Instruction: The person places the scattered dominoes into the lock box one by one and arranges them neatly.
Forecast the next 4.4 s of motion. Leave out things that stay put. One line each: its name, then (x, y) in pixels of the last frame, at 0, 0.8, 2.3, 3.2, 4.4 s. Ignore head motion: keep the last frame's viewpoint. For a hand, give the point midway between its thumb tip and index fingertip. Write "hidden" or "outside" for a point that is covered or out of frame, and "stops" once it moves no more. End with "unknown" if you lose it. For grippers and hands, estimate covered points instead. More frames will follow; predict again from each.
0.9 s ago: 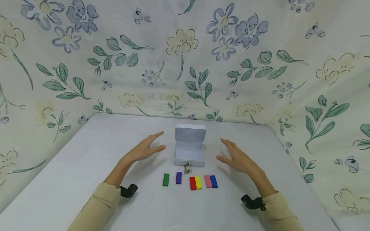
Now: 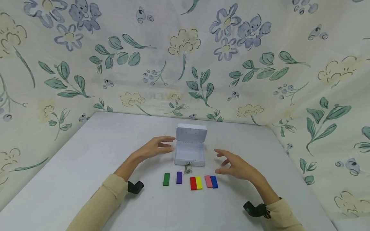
right hand: (211, 161) (210, 176) (211, 181) stops

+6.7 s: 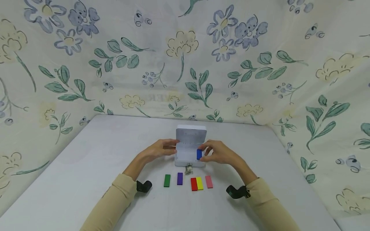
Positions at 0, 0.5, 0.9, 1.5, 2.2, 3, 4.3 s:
blue domino: (199, 155) (196, 154) (194, 152) (190, 152) (184, 152) (180, 153) (179, 154)
right hand: (195, 156) (192, 155) (190, 154) (186, 153) (181, 152) (176, 153) (175, 154)

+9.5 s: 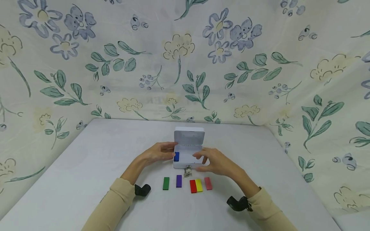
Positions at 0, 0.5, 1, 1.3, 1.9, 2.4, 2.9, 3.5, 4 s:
right hand: (191, 164) (196, 169) (202, 175) (202, 179) (203, 184) (203, 184) (204, 184) (203, 183) (203, 180)

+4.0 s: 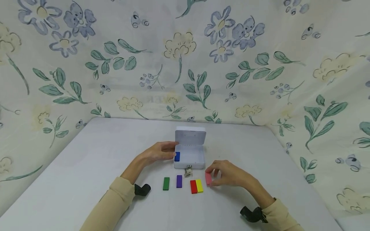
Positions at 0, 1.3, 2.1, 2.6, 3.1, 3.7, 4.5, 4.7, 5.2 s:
pink domino: (209, 179) (207, 171) (206, 166) (204, 164) (203, 162) (199, 158) (194, 155) (193, 155) (189, 155)
right hand: (204, 180) (203, 173) (202, 168) (200, 165) (198, 163) (195, 159) (190, 157) (189, 156) (184, 156)

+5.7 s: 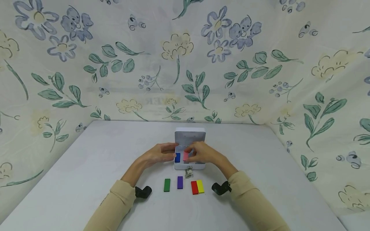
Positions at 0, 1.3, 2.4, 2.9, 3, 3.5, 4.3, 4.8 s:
right hand: (182, 158) (178, 158) (178, 159) (179, 158) (180, 157) (182, 157) (186, 161) (189, 167)

